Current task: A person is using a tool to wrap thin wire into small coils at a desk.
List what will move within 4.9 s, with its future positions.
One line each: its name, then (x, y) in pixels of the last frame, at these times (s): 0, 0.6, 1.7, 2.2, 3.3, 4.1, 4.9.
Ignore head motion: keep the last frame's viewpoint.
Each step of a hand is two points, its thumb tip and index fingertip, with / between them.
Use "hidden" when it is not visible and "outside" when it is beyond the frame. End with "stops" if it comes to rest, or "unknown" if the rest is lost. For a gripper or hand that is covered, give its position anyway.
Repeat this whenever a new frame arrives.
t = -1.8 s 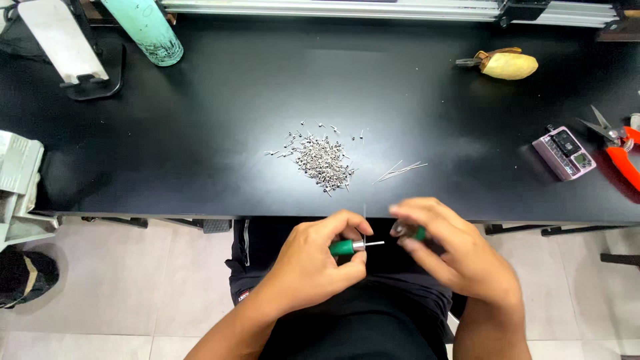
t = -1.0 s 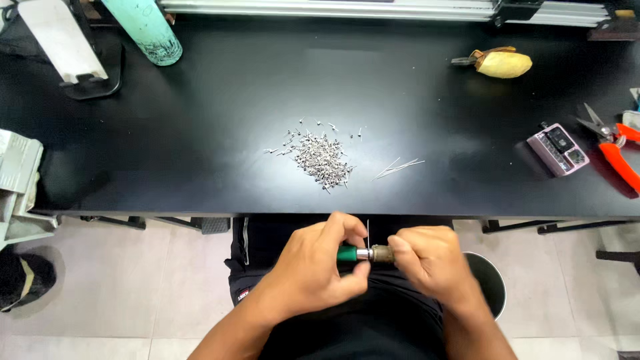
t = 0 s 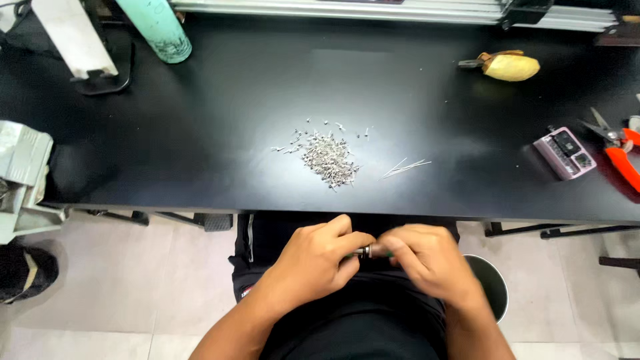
green-handled mandrel tool with thin pin: (356, 252) (351, 246) (368, 245) (367, 250) (363, 255) (359, 252) (353, 237)
green-handled winding tool with metal socket: (383, 251) (393, 244) hidden (423, 225) (390, 256) (386, 253) (429, 216)
thin wire piece: hidden hidden (396, 211) (388, 242) (373, 254) (370, 252) (369, 234)
left hand: (351, 253)/(370, 244) (356, 260)/(368, 208) (378, 246)/(388, 234) (381, 260)/(389, 248) (363, 260)/(380, 245) (357, 254)/(379, 233) (365, 247)/(367, 199)
right hand: (390, 237)/(373, 253) (395, 250)/(387, 235) (408, 197)/(406, 202) (396, 238)/(397, 222) (397, 235)/(400, 271) (392, 233)/(390, 263) (423, 223)/(416, 199)

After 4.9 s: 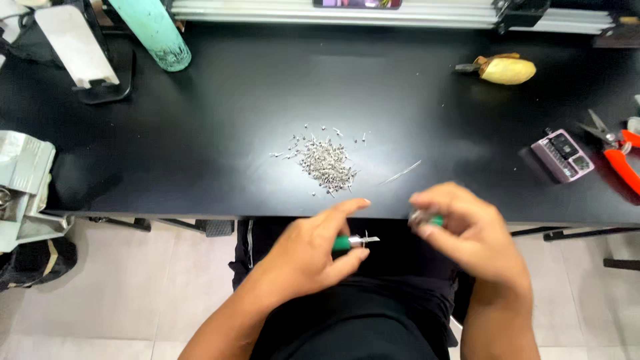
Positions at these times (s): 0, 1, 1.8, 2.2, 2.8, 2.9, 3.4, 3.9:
green-handled mandrel tool with thin pin: (350, 242) (365, 257) (357, 245) (355, 257) stops
green-handled winding tool with metal socket: (426, 220) hidden (405, 243) (386, 258) (377, 252) (384, 253) (382, 254) (381, 259)
thin wire piece: hidden (388, 247) (364, 226) (372, 241) (364, 263) (367, 263) (365, 253) (367, 258)
left hand: (362, 253)/(364, 205) (375, 262)/(384, 250) (365, 253)/(369, 236) (366, 264)/(375, 251) (353, 256)/(361, 251) (357, 261)/(373, 232) (355, 259)/(372, 227) (353, 264)/(369, 229)
right hand: (420, 227)/(412, 204) (400, 225)/(402, 234) (403, 253)/(400, 242) (398, 271)/(391, 271) (386, 273)/(378, 254) (387, 260)/(383, 246) (390, 237)/(389, 264) (383, 240)/(389, 277)

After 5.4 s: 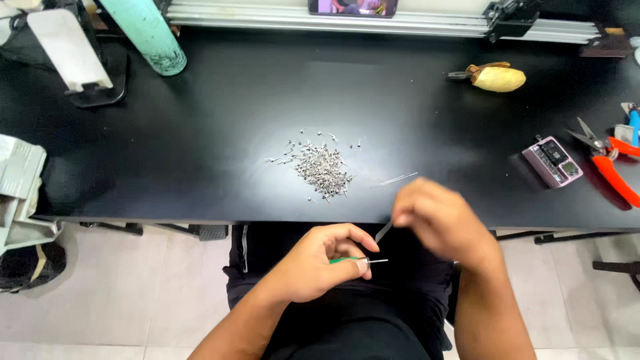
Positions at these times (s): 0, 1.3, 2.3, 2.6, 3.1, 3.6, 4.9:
green-handled mandrel tool with thin pin: (356, 260) (348, 264) (348, 263) (347, 266) (345, 262) (290, 202) (349, 259)
green-handled winding tool with metal socket: hidden (377, 264) (375, 261) (373, 267) (380, 259) (415, 175) hidden
thin wire piece: (383, 232) (365, 278) (359, 257) (357, 270) (357, 261) hidden hidden
left hand: (366, 265)/(375, 253) (355, 273)/(361, 255) (349, 269)/(364, 235) (348, 269)/(360, 265) (351, 279)/(363, 224) (317, 196)/(299, 169) (366, 259)/(372, 251)
right hand: (401, 213)/(400, 220) (381, 273)/(375, 264) (380, 250)/(373, 266) (378, 278)/(372, 264) (377, 265)/(374, 254) (412, 179)/(407, 166) (402, 184)/(402, 188)

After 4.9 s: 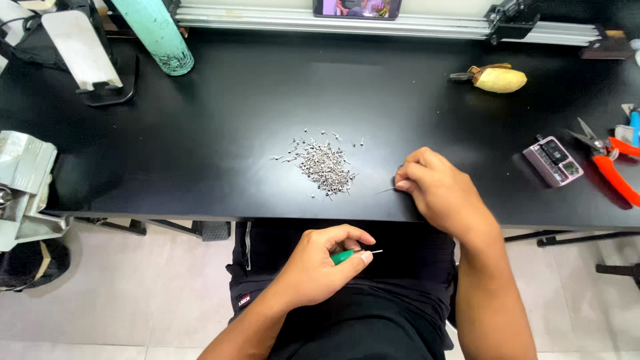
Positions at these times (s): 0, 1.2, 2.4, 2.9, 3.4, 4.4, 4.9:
green-handled mandrel tool with thin pin: (350, 256) (349, 256) (353, 267) (348, 262) (353, 266) (316, 222) (364, 260)
green-handled winding tool with metal socket: hidden (404, 246) (379, 268) (377, 262) (377, 267) hidden hidden
thin wire piece: (386, 190) (364, 234) (364, 273) (359, 266) (363, 267) hidden hidden
thin wire piece: hidden hidden hidden hidden hidden (390, 189) (384, 253)
left hand: (367, 256)/(373, 248) (358, 265)/(366, 252) (354, 269)/(369, 259) (351, 267)/(366, 239) (355, 271)/(367, 242) (347, 222)/(338, 193) (375, 265)/(383, 249)
right hand: (403, 183)/(403, 187) (401, 260)/(393, 229) (384, 274)/(377, 267) (377, 269)/(376, 255) (379, 252)/(397, 276) (405, 179)/(403, 182) (395, 228)/(396, 240)

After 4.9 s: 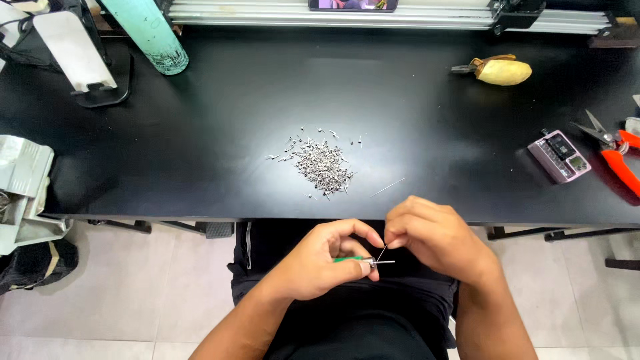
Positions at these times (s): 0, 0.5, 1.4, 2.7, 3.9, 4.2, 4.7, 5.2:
green-handled mandrel tool with thin pin: (360, 261) (355, 259) (352, 261) (354, 260) (292, 213) (333, 244) (349, 263) (345, 251)
green-handled winding tool with metal socket: hidden hidden (378, 261) (377, 256) hidden hidden hidden (393, 248)
thin wire piece: (381, 253) (373, 251) (369, 241) (360, 264) hidden hidden hidden hidden
thin wire piece: (389, 186) (389, 186) (389, 186) (389, 186) (390, 176) (384, 203) (370, 258) (352, 230)
left hand: (371, 266)/(379, 249) (368, 265)/(377, 255) (359, 270)/(371, 250) (349, 259)/(354, 255) (317, 206)/(305, 186) (350, 250)/(354, 236) (362, 272)/(374, 261) (354, 260)/(357, 241)
right hand: (392, 228)/(393, 240) (389, 240)/(380, 236) (395, 273)/(386, 275) (382, 257)/(374, 242) (394, 178)/(401, 180) (404, 191)/(405, 195) (387, 230)/(388, 244) (390, 260)/(389, 246)

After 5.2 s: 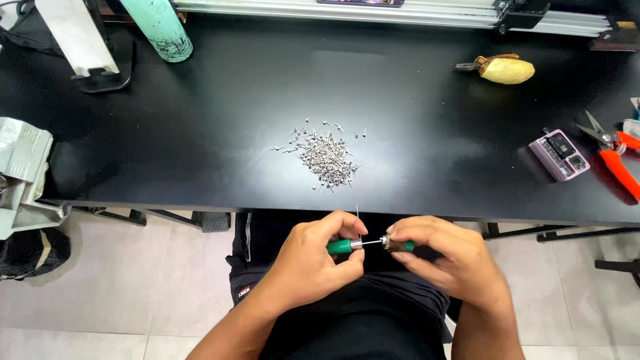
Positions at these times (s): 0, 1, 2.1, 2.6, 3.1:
green-handled mandrel tool with thin pin: (350, 245) (355, 255) (352, 250) (342, 231) (286, 185)
green-handled winding tool with metal socket: (398, 243) (377, 255) (376, 250) (418, 232) (398, 219)
thin wire piece: (358, 224) (361, 264) (364, 248) (361, 227) (297, 178)
left hand: (358, 254)/(362, 235) (349, 253)/(362, 247) (353, 258)/(370, 211) (358, 240)/(359, 188) (319, 178)/(316, 171)
right hand: (395, 255)/(393, 241) (383, 262)/(374, 253) (381, 246)/(370, 253) (418, 239)/(407, 224) (395, 229)/(391, 211)

